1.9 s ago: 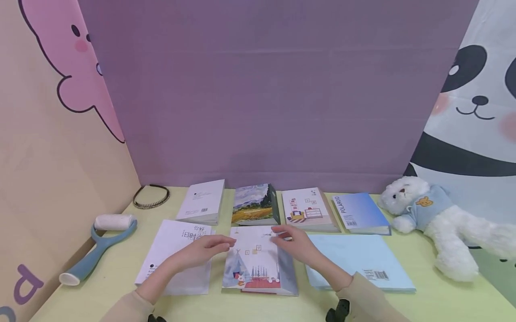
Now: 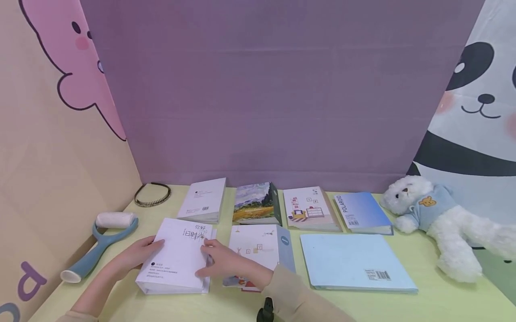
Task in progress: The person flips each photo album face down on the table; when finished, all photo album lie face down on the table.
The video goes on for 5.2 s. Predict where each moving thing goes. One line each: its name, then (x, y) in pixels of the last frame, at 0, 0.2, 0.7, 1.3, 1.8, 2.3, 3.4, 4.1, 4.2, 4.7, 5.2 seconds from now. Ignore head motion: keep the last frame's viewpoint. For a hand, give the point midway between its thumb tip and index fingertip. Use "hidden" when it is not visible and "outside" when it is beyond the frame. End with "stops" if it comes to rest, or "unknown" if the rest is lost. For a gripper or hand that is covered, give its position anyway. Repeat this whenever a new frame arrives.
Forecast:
white photo album with black Chinese title: (177, 255) (177, 254) (174, 251) (173, 247) (171, 244) (172, 243) (196, 243) (191, 253) (189, 254) (183, 255) hidden
left hand: (177, 239) (176, 234) (172, 223) (166, 216) (160, 214) (172, 216) (200, 230) (199, 240) (198, 241) (194, 246) unknown
right hand: (211, 256) (210, 255) (203, 253) (196, 248) (194, 243) (194, 228) (219, 221) (213, 235) (214, 238) (212, 248) unknown

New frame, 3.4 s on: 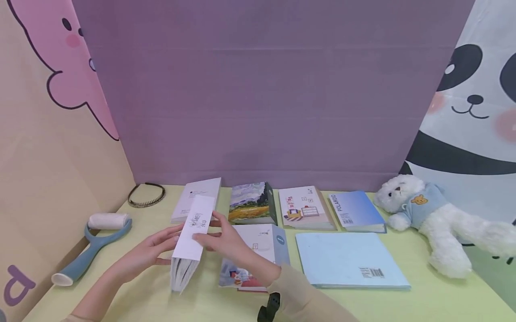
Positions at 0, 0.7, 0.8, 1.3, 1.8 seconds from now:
white photo album with black Chinese title: (191, 243) (186, 253) (184, 254) (179, 255) hidden
left hand: (195, 230) (194, 240) (194, 242) (189, 246) unknown
right hand: (214, 221) (209, 235) (209, 239) (208, 248) unknown

